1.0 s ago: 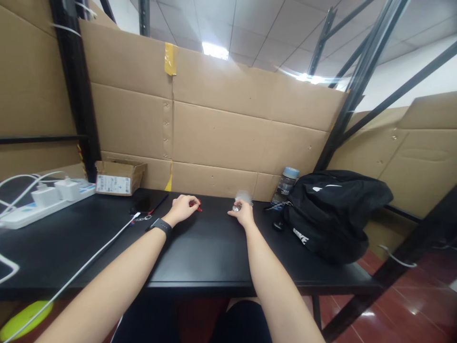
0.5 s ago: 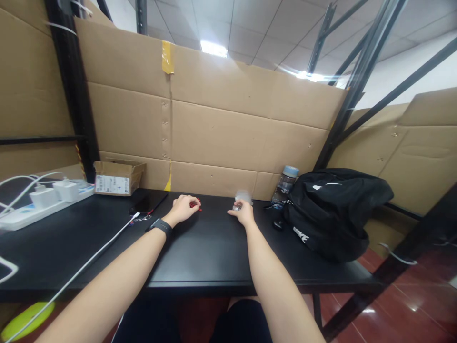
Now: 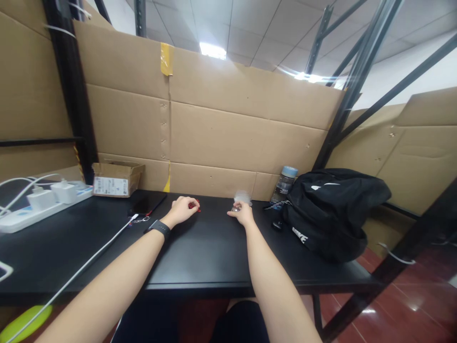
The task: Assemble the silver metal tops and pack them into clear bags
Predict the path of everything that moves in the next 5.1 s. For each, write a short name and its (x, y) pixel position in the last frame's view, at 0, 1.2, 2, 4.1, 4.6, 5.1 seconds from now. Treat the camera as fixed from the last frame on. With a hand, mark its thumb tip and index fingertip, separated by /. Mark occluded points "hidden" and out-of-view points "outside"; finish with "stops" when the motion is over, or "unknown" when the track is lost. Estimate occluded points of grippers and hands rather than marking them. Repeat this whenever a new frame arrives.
left hand: (196, 207)/(198, 208) (190, 213)/(184, 201) (189, 218)/(183, 208) unknown
right hand: (227, 214)/(233, 207) (230, 214)/(232, 205) (225, 222)/(237, 214) (228, 225)/(235, 217) (228, 226)/(235, 218) (233, 221)/(232, 209)

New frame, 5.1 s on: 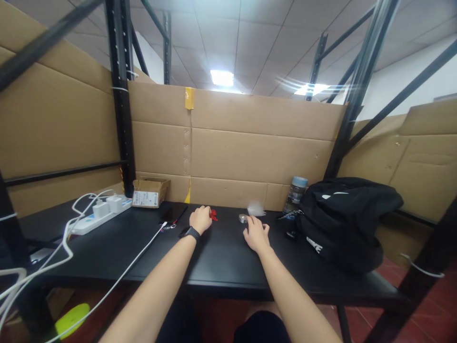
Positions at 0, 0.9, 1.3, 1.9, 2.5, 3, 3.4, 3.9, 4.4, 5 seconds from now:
silver metal disc: hidden (242, 217) (244, 217) (227, 215) (227, 216) (227, 220) (231, 225) (232, 237) stops
small red spindle: hidden hidden (222, 216) (223, 214) (226, 215) (229, 221) (230, 224) (232, 235) stops
left hand: (209, 219)/(211, 216) (215, 214)/(216, 216) (222, 220)/(222, 217) (225, 216)/(224, 216) (224, 216)/(225, 216) (224, 212)/(227, 215) (227, 224)/(226, 222) (213, 223)/(216, 221) (215, 221)/(215, 223) (222, 221)/(223, 221)
right hand: (247, 231)/(246, 219) (242, 220)/(244, 213) (243, 217)/(245, 213) (227, 221)/(231, 214) (227, 220)/(230, 216) (231, 221)/(230, 222) (233, 221)/(232, 223) (243, 224)/(243, 219) (242, 219)/(244, 219) (241, 220)/(245, 216)

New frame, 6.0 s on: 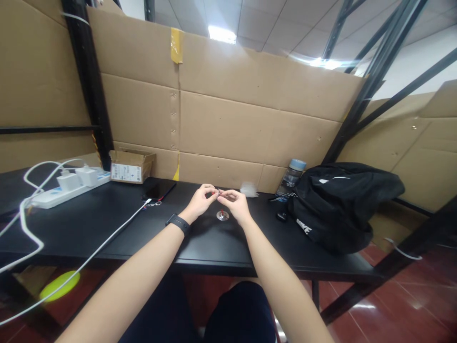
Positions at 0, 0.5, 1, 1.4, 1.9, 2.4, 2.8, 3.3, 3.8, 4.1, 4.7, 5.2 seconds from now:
silver metal disc: (223, 215) (223, 215) (223, 215) (223, 215) (223, 215) (223, 215) (223, 215) (223, 215) (222, 215) (222, 200) stops
small red spindle: (222, 213) (222, 213) (222, 213) (222, 213) (222, 213) (222, 213) (222, 213) (222, 213) (225, 209) (224, 199) (224, 201) (227, 201)
silver metal disc: (220, 193) (220, 196) (218, 201) (219, 207) (219, 209) (213, 210) (213, 211) (212, 210) (213, 210) (218, 199) (218, 201) hidden
small red spindle: (217, 192) (219, 195) (218, 201) (219, 203) (218, 205) (213, 204) (213, 204) (210, 204) (212, 204) (215, 197) (216, 199) hidden
small clear plastic bag: hidden hidden hidden hidden hidden (247, 190) (248, 191) (219, 196) stops
left hand: (219, 194)/(219, 195) (218, 196)/(218, 196) (217, 195)/(218, 200) (219, 207)/(220, 203) (218, 207)/(217, 207) (212, 207)/(212, 208) (212, 208)/(211, 208) (210, 208)/(210, 207) (212, 206)/(212, 209) (215, 197)/(215, 200) (219, 199)/(219, 200) (211, 202)/(208, 204)
right hand: (219, 200)/(222, 197) (220, 198)/(220, 198) (219, 202)/(219, 203) (221, 202)/(220, 202) (220, 202)/(220, 203) (245, 201)/(245, 192) (248, 198)/(249, 191) (223, 203)/(222, 190) (222, 213)/(223, 212) (224, 200)/(225, 202) (222, 198)/(221, 193) (220, 207)/(221, 194)

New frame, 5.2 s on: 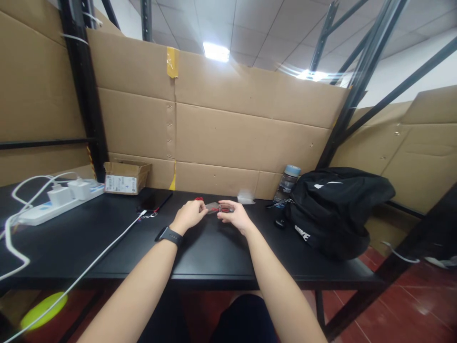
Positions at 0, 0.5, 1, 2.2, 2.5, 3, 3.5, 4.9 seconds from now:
silver metal disc: (221, 209) (223, 212) (226, 217) (222, 212) hidden hidden hidden hidden
left hand: (207, 211)/(205, 214) (208, 217)/(213, 215) (206, 221)/(216, 219) (206, 223)/(220, 225) (206, 222)/(219, 226) (202, 217)/(209, 210) (207, 212)/(207, 215) (208, 214)/(209, 205)
right hand: (217, 216)/(218, 203) (222, 219)/(221, 208) (225, 221)/(224, 217) (223, 216)/(224, 210) (221, 211)/(223, 206) (227, 209)/(225, 207) (224, 211)/(224, 214) (224, 216)/(224, 208)

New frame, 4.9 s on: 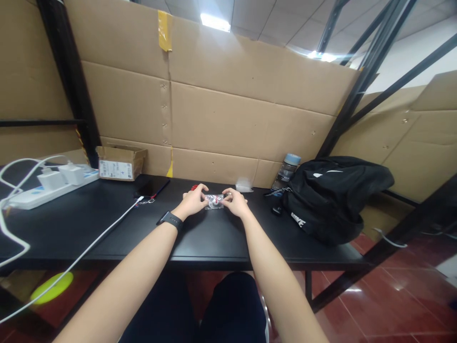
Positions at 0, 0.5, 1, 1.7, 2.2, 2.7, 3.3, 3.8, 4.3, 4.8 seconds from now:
small clear plastic bag: (215, 201) (213, 204) (213, 205) (184, 201) (184, 180) (179, 178) stops
small clear plastic bag: hidden hidden hidden hidden hidden hidden (243, 186) (242, 186) (211, 205) (214, 208)
left hand: (206, 201)/(208, 192) (206, 203)/(207, 194) (212, 221)/(217, 214) (191, 217)/(187, 207) (189, 186)/(185, 181) (193, 187)/(194, 186) (200, 194)/(203, 194) (198, 193)/(201, 188) (184, 191)/(186, 186) (197, 193)/(200, 193)
right hand: (222, 203)/(222, 196) (220, 204)/(221, 197) (225, 199)/(224, 197) (223, 201)/(222, 199) (231, 201)/(229, 199) (248, 196)/(245, 197) (242, 199)/(237, 196) (243, 197)/(237, 187) (214, 202)/(207, 197) (231, 196)/(231, 193)

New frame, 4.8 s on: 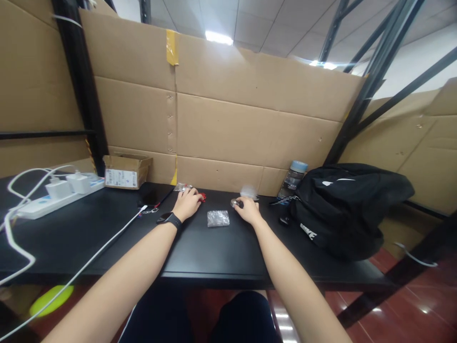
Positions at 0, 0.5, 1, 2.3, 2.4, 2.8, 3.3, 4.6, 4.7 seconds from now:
silver metal disc: (234, 203) (235, 203) (235, 202) (227, 198) (227, 199) (226, 200) (225, 200) stops
small red spindle: hidden hidden (207, 195) (216, 198) (215, 198) (219, 198) (219, 199) (222, 198) (221, 203)
left hand: (200, 202)/(203, 201) (204, 200)/(203, 202) (207, 197)/(208, 198) (215, 197)/(217, 200) (215, 197)/(217, 199) (218, 198)/(220, 199) (219, 200)/(220, 200) (221, 196)/(222, 197) (217, 192)/(221, 192)
right hand: (236, 205)/(235, 202) (233, 205)/(234, 198) (234, 205)/(236, 199) (226, 205)/(230, 197) (226, 206)/(229, 197) (225, 207)/(229, 198) (224, 208)/(228, 197) (224, 202)/(223, 204) (224, 203)/(223, 204)

